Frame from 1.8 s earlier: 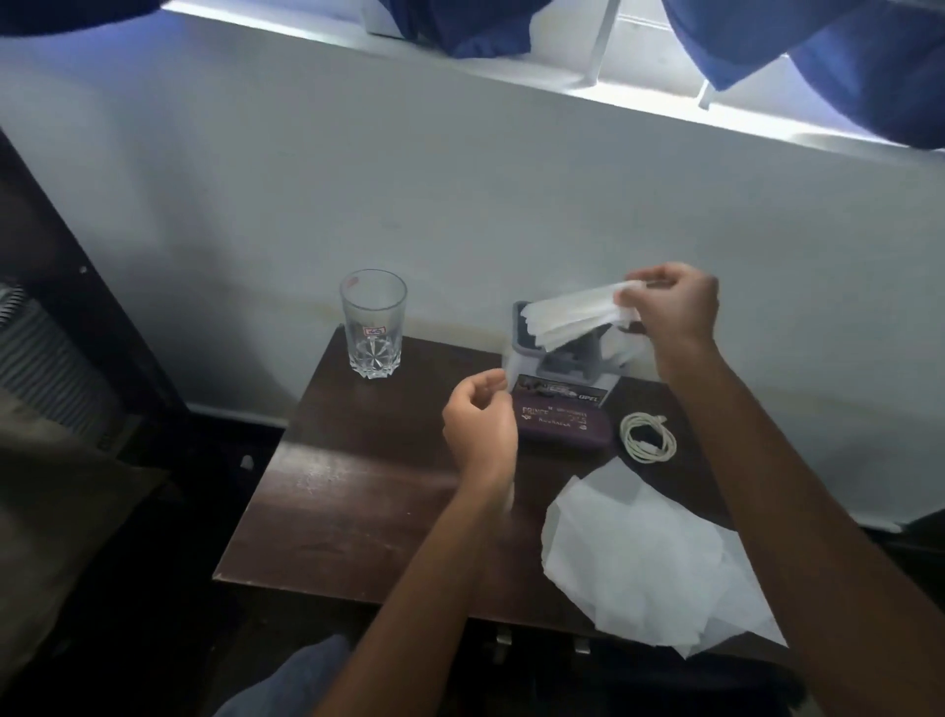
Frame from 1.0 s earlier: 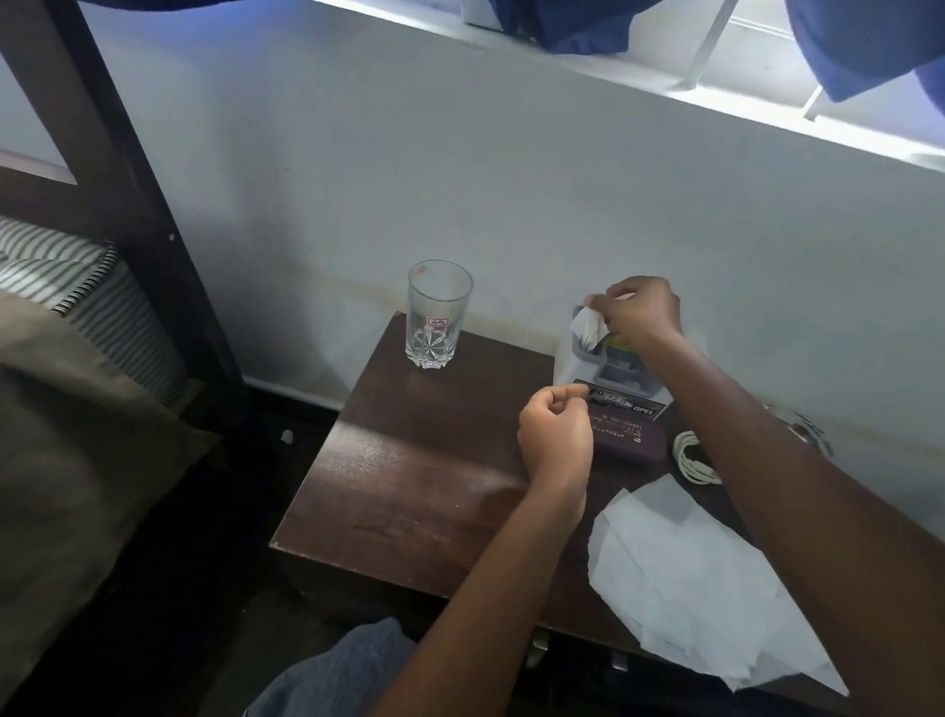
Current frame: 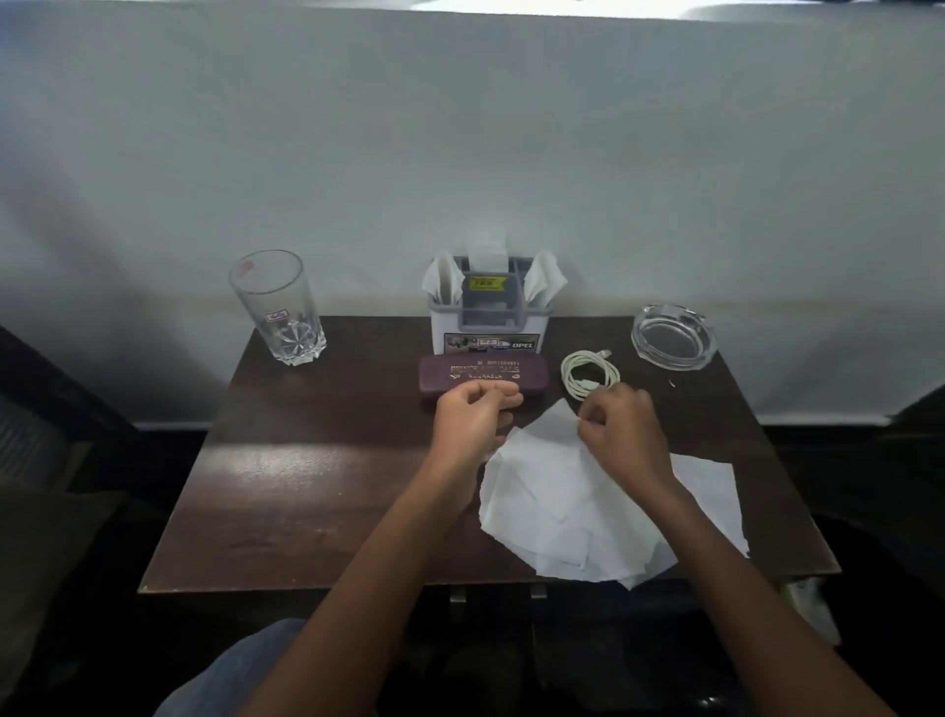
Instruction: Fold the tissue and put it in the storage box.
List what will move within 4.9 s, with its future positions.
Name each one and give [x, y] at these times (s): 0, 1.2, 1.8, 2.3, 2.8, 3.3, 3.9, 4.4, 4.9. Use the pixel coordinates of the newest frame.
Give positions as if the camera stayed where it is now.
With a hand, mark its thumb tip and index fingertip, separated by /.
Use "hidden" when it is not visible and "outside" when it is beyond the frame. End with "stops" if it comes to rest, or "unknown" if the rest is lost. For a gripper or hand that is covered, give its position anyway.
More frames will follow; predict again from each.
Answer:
white tissue bundle: [558, 495] [488, 404] [551, 463] [558, 477] [447, 389] [455, 392] [542, 451] [535, 456] [438, 373]
left hand: [499, 393]/[520, 387] [480, 377]/[488, 385] [536, 410]/[547, 420] [570, 412]/[586, 442] [440, 366]/[446, 366] [442, 363]/[451, 365] [534, 385]/[558, 416] [540, 432]/[538, 437] [425, 355]/[425, 356]
right hand: [592, 419]/[584, 421] [610, 436]/[600, 438] [563, 420]/[559, 394] [549, 414]/[534, 381] [560, 431]/[551, 425] [553, 447]/[555, 440] [559, 408]/[550, 381] [550, 382]/[545, 353] [541, 449]/[530, 449]

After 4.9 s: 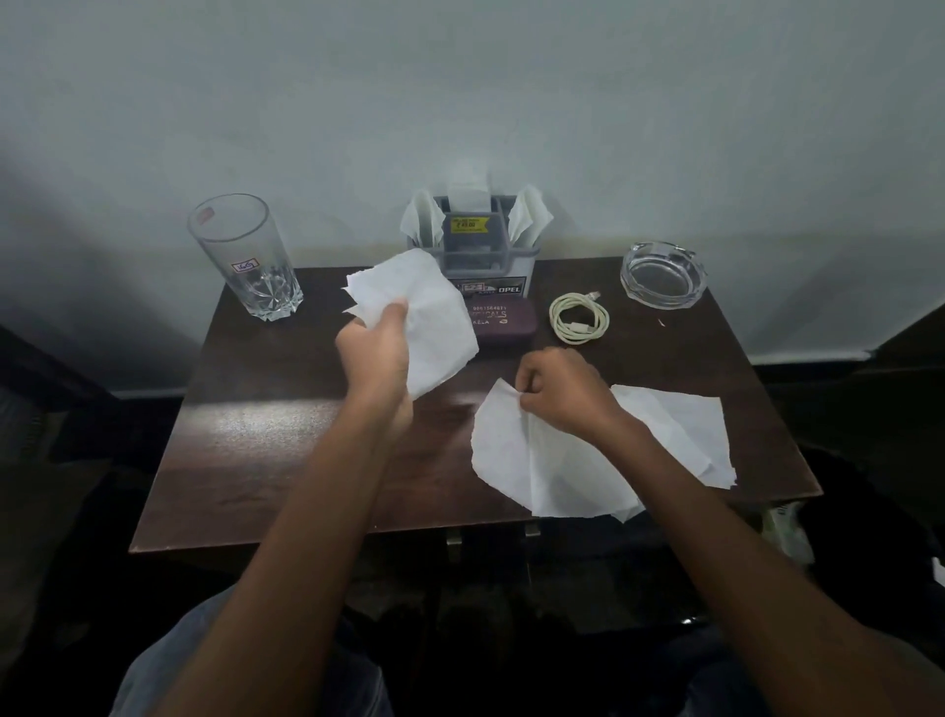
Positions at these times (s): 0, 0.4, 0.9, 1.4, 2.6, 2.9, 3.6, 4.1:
white tissue bundle: [421, 319] [433, 326] [531, 386] [537, 397] [523, 319] [530, 333] [521, 329] [509, 270]
left hand: [406, 300]/[406, 301] [422, 306]/[422, 305] [514, 316]/[543, 353] [539, 384]/[548, 377] [498, 338]/[489, 317] [478, 335]/[504, 312] [482, 335]/[488, 317] [408, 309]/[414, 292]
right hand: [531, 393]/[519, 394] [531, 364]/[532, 352] [529, 329]/[519, 297] [531, 335]/[512, 303] [560, 321]/[565, 287] [585, 310]/[587, 298] [556, 336]/[556, 304] [568, 256]/[568, 248]

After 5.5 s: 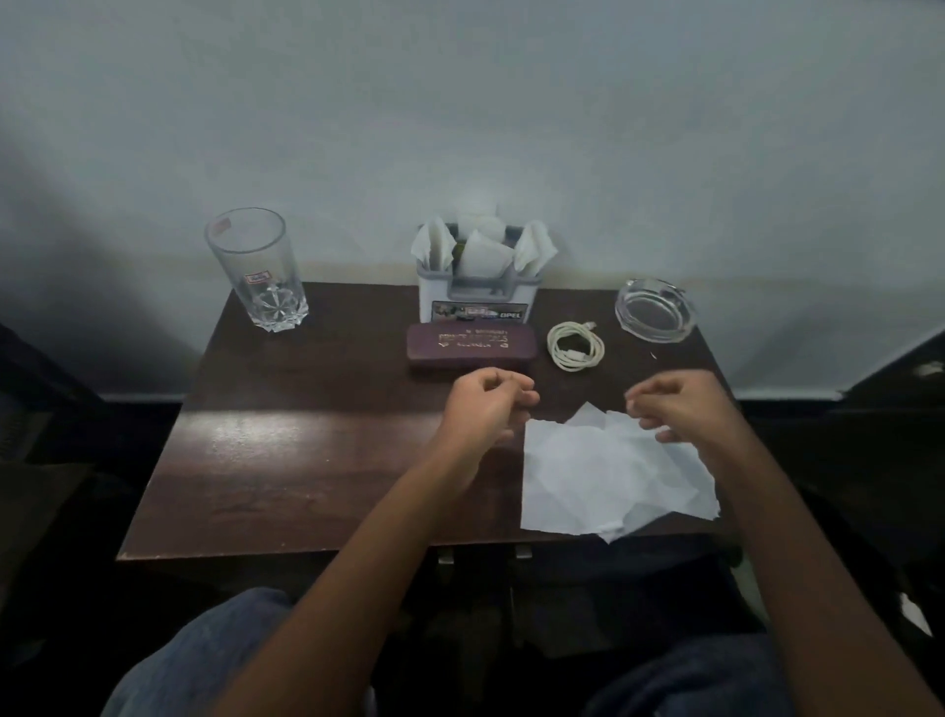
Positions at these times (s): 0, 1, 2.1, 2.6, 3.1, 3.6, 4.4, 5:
white tissue bundle: [608, 472] [565, 433] [510, 386] [533, 412] [559, 460] [525, 416] [517, 407] [512, 403]
left hand: [512, 383]/[533, 383] [557, 404]/[529, 376] [487, 363]/[487, 351] [508, 388]/[522, 387] [545, 412]/[563, 422] [506, 387]/[518, 390] [492, 363]/[503, 368] [487, 359]/[497, 367]
right hand: [631, 404]/[623, 401] [578, 387]/[586, 382] [588, 411]/[586, 388] [569, 400]/[557, 357] [532, 404]/[517, 356] [636, 427]/[619, 411] [634, 393]/[637, 377] [639, 352]/[646, 351]

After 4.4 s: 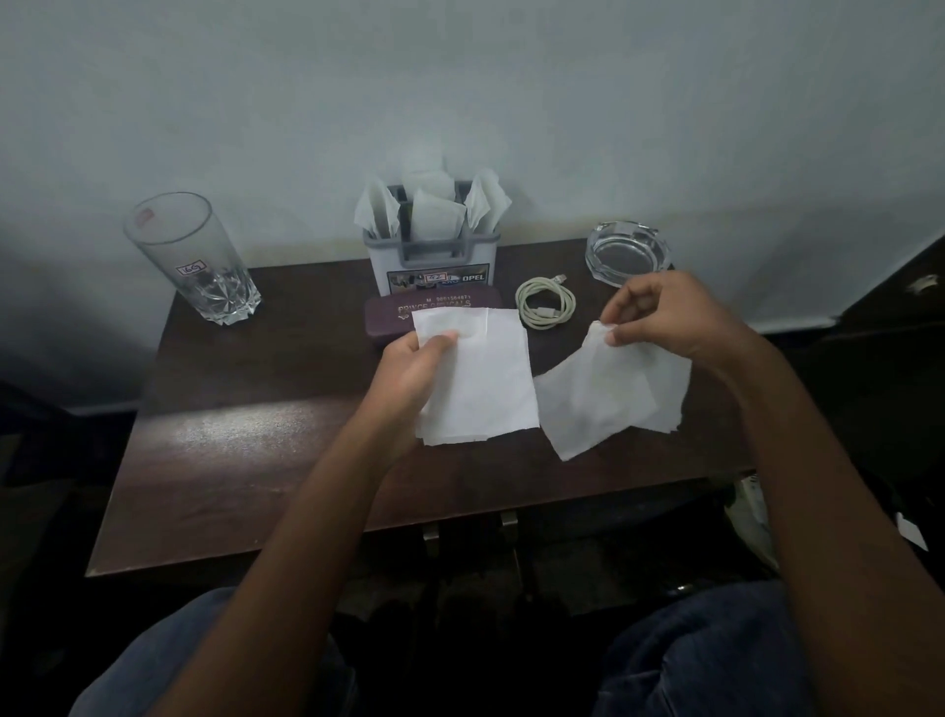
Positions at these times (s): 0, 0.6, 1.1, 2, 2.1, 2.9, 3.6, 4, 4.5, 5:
white tissue bundle: [477, 374] [472, 371] [482, 361] [475, 351] [472, 349] [437, 326] [484, 338] [482, 346] [509, 393] [505, 336]
left hand: [451, 331]/[464, 334] [445, 327]/[459, 334] [454, 337]/[474, 336] [420, 293]/[455, 298] [433, 311]/[447, 309] [407, 308]/[420, 303] [421, 291]/[470, 292] [459, 328]/[457, 313] [509, 382]/[498, 304] [455, 325]/[472, 322]
right hand: [606, 345]/[606, 327] [606, 300]/[611, 299] [583, 224]/[601, 212] [528, 324]/[527, 317] [516, 317]/[522, 313] [565, 332]/[532, 279] [522, 328]/[499, 265] [529, 318]/[508, 263] [519, 366]/[482, 319] [543, 322]/[541, 294]

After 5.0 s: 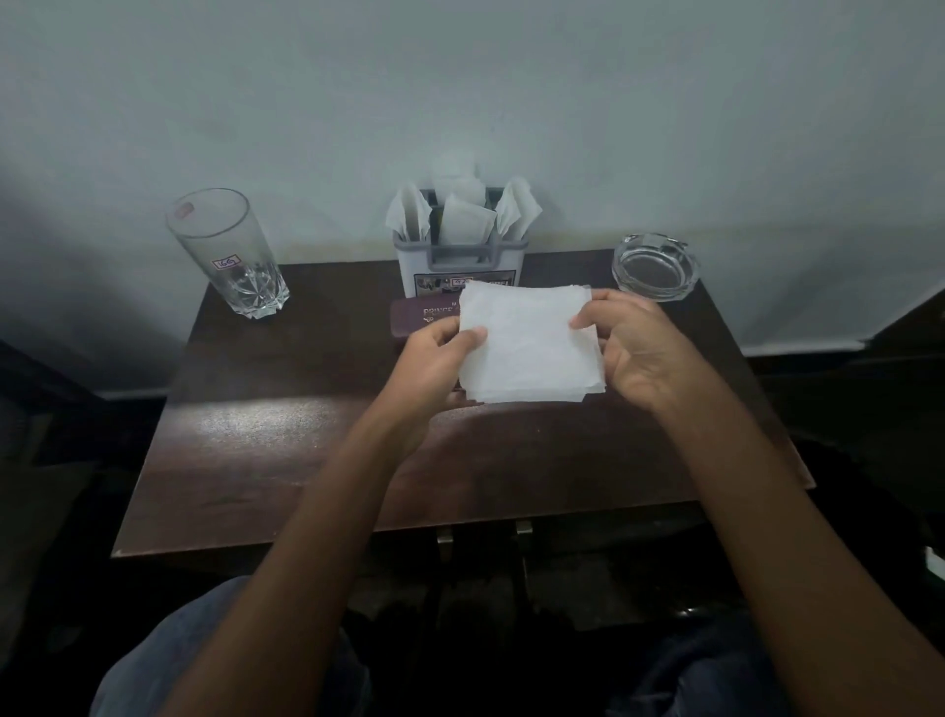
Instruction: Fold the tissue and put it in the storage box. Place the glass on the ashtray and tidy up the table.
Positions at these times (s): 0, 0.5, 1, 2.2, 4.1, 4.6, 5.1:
white tissue bundle: [530, 343] [515, 345] [519, 344] [504, 316] hidden [470, 242] [470, 242]
clear drinking glass: [230, 254] [230, 254] [230, 254] [230, 254] [230, 254] [229, 253] [506, 165]
left hand: [481, 330]/[497, 328] [474, 348]/[484, 325] [461, 344]/[485, 329] [446, 337]/[459, 307] [435, 321]/[454, 299] unknown
right hand: [568, 331]/[568, 303] [560, 337]/[546, 303] [551, 337]/[549, 324] [550, 318]/[555, 308] [255, 231]/[255, 177] [194, 274]/[235, 208] [483, 156]/[541, 114]

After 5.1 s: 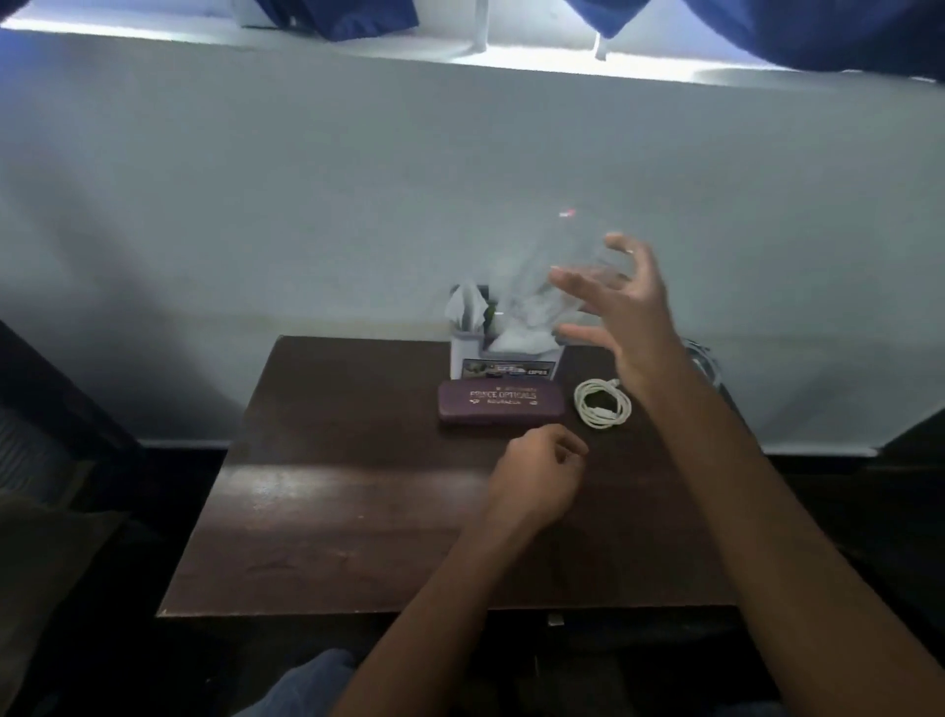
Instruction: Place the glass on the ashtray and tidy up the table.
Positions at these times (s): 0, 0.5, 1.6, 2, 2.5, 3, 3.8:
clear drinking glass: [564, 281] [727, 326] [697, 338] [697, 338] [671, 335] [613, 330] [614, 330]
round glass ashtray: [700, 362] [700, 362] [700, 362] [689, 369] [663, 367] [606, 363] [605, 363]
coiled white cable: [602, 402] [602, 402] [602, 402] [601, 407] [604, 434] stops
left hand: [572, 452]/[587, 451] [614, 466]/[630, 469] [610, 465]/[626, 434] [607, 445]/[629, 389] [600, 446]/[631, 415] [525, 416]/[544, 380] [487, 432]/[518, 382]
right hand: [551, 276]/[596, 243] [699, 315]/[760, 293] [703, 363]/[748, 325] [721, 385]/[712, 391] [692, 381]/[689, 382] [627, 374]/[624, 366] [615, 421]/[627, 422]

